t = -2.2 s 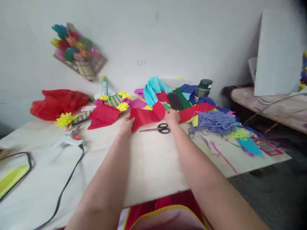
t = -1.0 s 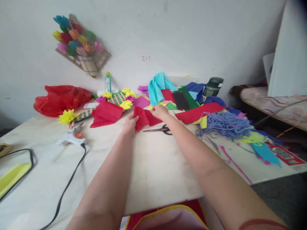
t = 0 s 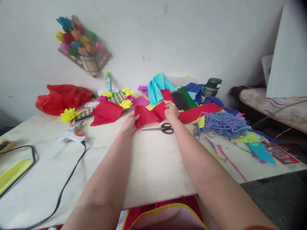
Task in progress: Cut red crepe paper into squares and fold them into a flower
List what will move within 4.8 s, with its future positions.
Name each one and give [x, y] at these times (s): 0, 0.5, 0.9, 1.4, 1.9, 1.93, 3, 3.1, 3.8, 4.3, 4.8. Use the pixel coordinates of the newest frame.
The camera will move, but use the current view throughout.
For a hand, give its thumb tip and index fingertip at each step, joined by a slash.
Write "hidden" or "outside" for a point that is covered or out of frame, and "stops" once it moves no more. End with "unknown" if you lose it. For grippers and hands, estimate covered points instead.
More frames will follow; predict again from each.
black-handled scissors: [161, 128] [161, 128] [161, 128] [158, 131] [156, 127] [157, 128] [156, 127] [154, 127] [151, 123] stops
red crepe paper piece: [149, 115] [147, 117] [147, 116] [145, 114] [145, 114] [145, 115] [142, 115] stops
left hand: [140, 116]/[141, 113] [140, 116]/[141, 113] [140, 115]/[140, 113] [137, 114]/[137, 111] [137, 113]/[136, 111] stops
right hand: [168, 109]/[165, 107] [159, 113]/[161, 112] [166, 122]/[164, 120] [163, 128]/[157, 124] [163, 130]/[157, 127] [163, 130]/[157, 127] [151, 128]/[157, 132] [148, 124]/[154, 130] [148, 118]/[150, 127] [146, 120]/[149, 126] [146, 121]/[148, 126]

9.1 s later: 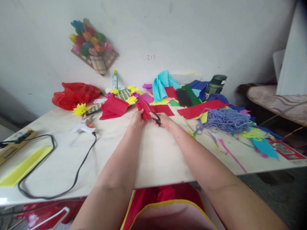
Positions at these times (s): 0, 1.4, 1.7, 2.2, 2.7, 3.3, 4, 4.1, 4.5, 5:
right hand: [149, 113]/[153, 119] [150, 112]/[152, 118] [150, 112]/[153, 118] [149, 113]/[153, 117] [146, 118]/[153, 115] [148, 116]/[148, 114] [150, 112]/[153, 118] stops

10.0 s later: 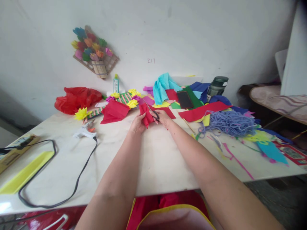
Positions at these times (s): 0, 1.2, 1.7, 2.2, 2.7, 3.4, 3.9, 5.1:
black-handled scissors: [153, 113] [153, 112] [154, 112] [154, 112] [154, 113] [155, 112] [158, 106] hidden
right hand: [149, 112]/[154, 117] [150, 112]/[154, 116] [150, 111]/[153, 116] [150, 110]/[154, 116] [149, 112]/[154, 116] [151, 109]/[154, 115] [156, 108]/[157, 108] [153, 114]/[153, 117]

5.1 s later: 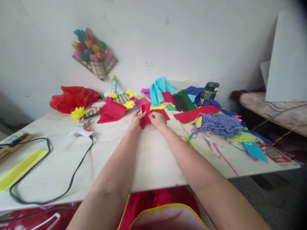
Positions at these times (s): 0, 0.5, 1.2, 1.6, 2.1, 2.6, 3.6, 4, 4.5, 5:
red crepe paper piece: [145, 116] [145, 114] [147, 115] [146, 115] [145, 114] [145, 115] [144, 124] [145, 129] [142, 120] [143, 117]
left hand: [146, 113]/[142, 109] [142, 109]/[142, 115] [142, 107]/[149, 109] [142, 113]/[142, 112] [140, 112]/[141, 113] [136, 114]/[140, 111] [126, 105]/[138, 109] [144, 119]/[145, 117] [139, 113]/[139, 112] [138, 111]/[137, 110]
right hand: [149, 115]/[149, 118] [150, 115]/[150, 119] [149, 114]/[150, 115] [148, 115]/[150, 115] [150, 111]/[151, 113] [150, 112]/[152, 114] [147, 119]/[149, 118] [146, 124]/[147, 122] [154, 106]/[148, 116] [146, 116]/[150, 117]

